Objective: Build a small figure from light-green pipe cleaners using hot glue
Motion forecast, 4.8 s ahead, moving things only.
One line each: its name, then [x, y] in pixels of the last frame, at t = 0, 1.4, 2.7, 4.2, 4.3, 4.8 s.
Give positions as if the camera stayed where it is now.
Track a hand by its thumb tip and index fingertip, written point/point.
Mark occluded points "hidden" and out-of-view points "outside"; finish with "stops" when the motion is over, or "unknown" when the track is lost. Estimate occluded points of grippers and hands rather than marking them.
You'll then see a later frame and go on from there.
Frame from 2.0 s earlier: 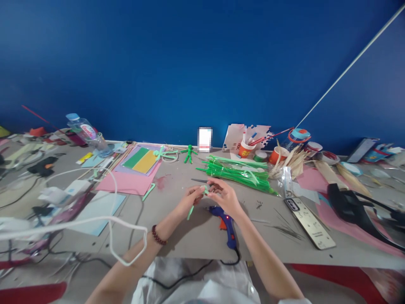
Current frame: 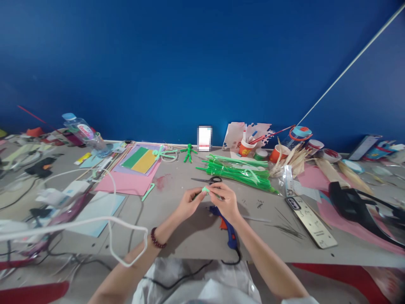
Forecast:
light-green pipe cleaner figure: [205, 191] [205, 192] [205, 192] [202, 200] [205, 198] [207, 195]
left hand: [207, 192]/[211, 193] [204, 187]/[206, 199] [207, 191]/[211, 198] [206, 191]/[207, 205] stops

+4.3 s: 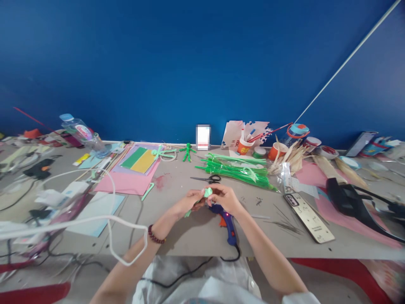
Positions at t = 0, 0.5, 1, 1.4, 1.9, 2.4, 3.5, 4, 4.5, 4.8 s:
light-green pipe cleaner figure: [204, 196] [206, 193] [207, 190] [207, 190] [204, 190] stops
left hand: [205, 190]/[207, 204] [203, 188]/[204, 205] [205, 192]/[206, 195] [205, 192]/[209, 192] [206, 191]/[206, 192] [206, 190]/[206, 191] [204, 192]/[211, 183] [203, 190]/[207, 183] stops
right hand: [208, 197]/[205, 192] [208, 195]/[201, 191] [211, 190]/[206, 185] [211, 191]/[205, 185] [209, 194]/[203, 183] [209, 191]/[205, 184] [213, 188]/[210, 188] [208, 192]/[207, 185] [209, 191]/[204, 185] [207, 191]/[203, 183]

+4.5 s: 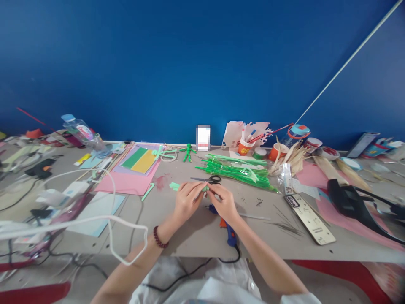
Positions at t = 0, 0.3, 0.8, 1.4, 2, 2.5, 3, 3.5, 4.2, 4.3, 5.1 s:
light-green pipe cleaner figure: [203, 189] [204, 189] [202, 188] [200, 186] [200, 187] [199, 187] [195, 193] [190, 196] [191, 198] [192, 199] [196, 203]
blue hot glue gun: [228, 227] [228, 227] [228, 227] [228, 227] [228, 227] [228, 227] [228, 227] [228, 227] [239, 213] [239, 211] [227, 208]
left hand: [201, 192]/[206, 185] [201, 192]/[207, 186] [202, 191]/[205, 185] [202, 188]/[202, 184] [201, 189]/[203, 183] [200, 188]/[202, 181] [199, 186]/[196, 181] [192, 181]/[194, 180] [193, 181]/[197, 180] [194, 183]/[199, 181] [200, 189]/[205, 185]
right hand: [209, 192]/[204, 186] [208, 192]/[204, 184] [211, 191]/[206, 190] [209, 192]/[203, 188] [210, 194]/[201, 187] [210, 194]/[204, 185] [214, 193]/[209, 180] [224, 224]/[237, 239] [236, 218]/[234, 221] [235, 218]/[233, 219] [224, 217]/[220, 212]

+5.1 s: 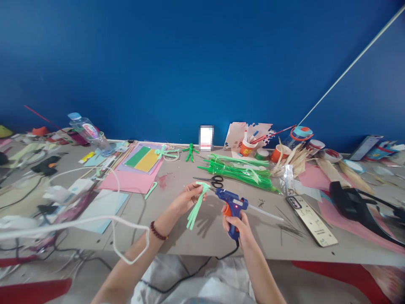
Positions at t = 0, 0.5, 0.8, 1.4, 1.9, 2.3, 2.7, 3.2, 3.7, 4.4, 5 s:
blue hot glue gun: [234, 207] [235, 208] [236, 209] [233, 211] [239, 209] [236, 209] [235, 211] [233, 212] [241, 206] [224, 212] [225, 224]
left hand: [203, 188]/[207, 185] [203, 189]/[208, 185] [205, 190]/[208, 186] [206, 191]/[208, 186] [203, 188]/[206, 184] [204, 190]/[207, 185] [204, 190]/[207, 185] [204, 189]/[205, 185] [200, 185]/[202, 182] [195, 182]/[196, 178] [200, 186]/[203, 183]
right hand: [227, 216]/[223, 211] [227, 215]/[224, 212] [227, 217]/[225, 215] [226, 219]/[224, 216] [229, 217]/[227, 217] [227, 217]/[225, 216] [225, 218]/[223, 215] [225, 219]/[223, 218] [245, 206]/[234, 221] [226, 207]/[229, 227] [212, 193]/[208, 185]

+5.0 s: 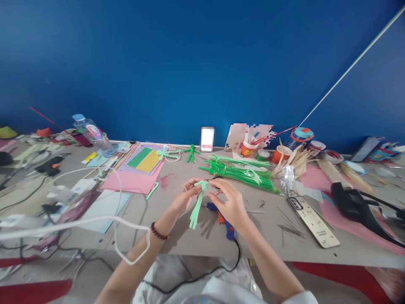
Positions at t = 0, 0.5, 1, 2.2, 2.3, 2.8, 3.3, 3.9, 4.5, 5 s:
light-green pipe cleaner figure: [199, 201] [204, 203] [204, 203] [209, 200] [209, 200] [209, 198] [205, 197] [203, 195] [205, 195] [208, 199]
blue hot glue gun: [227, 222] [227, 222] [227, 222] [227, 222] [227, 222] [227, 222] [227, 222] [225, 213] [249, 211] [239, 207]
left hand: [202, 187]/[204, 183] [204, 189]/[206, 185] [204, 188]/[206, 185] [206, 188]/[207, 185] [206, 189]/[206, 185] [207, 189]/[207, 184] [204, 185]/[201, 180] [201, 183]/[198, 177] [203, 184]/[201, 179] [207, 190]/[207, 183]
right hand: [214, 194]/[209, 185] [212, 191]/[208, 189] [212, 191]/[207, 188] [210, 190]/[208, 184] [210, 190]/[208, 184] [210, 189]/[210, 184] [226, 190]/[227, 189] [224, 222]/[233, 233] [237, 219]/[237, 219] [231, 212]/[227, 211]

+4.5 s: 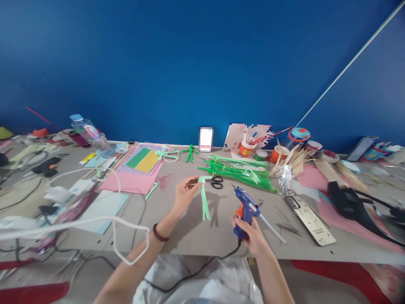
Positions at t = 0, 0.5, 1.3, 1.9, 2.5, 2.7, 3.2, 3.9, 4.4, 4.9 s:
light-green pipe cleaner figure: [204, 195] [207, 199] [208, 202] [208, 202] [208, 202] [208, 202] [206, 198] [203, 199] [205, 202] [205, 202]
blue hot glue gun: [247, 209] [238, 206] [236, 205] [236, 206] [237, 207] [237, 207] [236, 207] [241, 205] [238, 203] [237, 201]
left hand: [202, 183]/[199, 178] [206, 190]/[205, 183] [208, 192]/[208, 185] [209, 193]/[209, 186] [209, 193]/[209, 186] [208, 193]/[208, 186] [208, 193]/[209, 187] [202, 185]/[201, 180] [206, 188]/[204, 183] [207, 191]/[207, 185]
right hand: [235, 218]/[235, 219] [229, 211]/[226, 211] [229, 208]/[225, 213] [229, 208]/[226, 215] [229, 209]/[226, 217] [229, 209]/[226, 216] [228, 211]/[225, 215] [241, 208]/[230, 211] [241, 204]/[229, 210] [238, 204]/[227, 211]

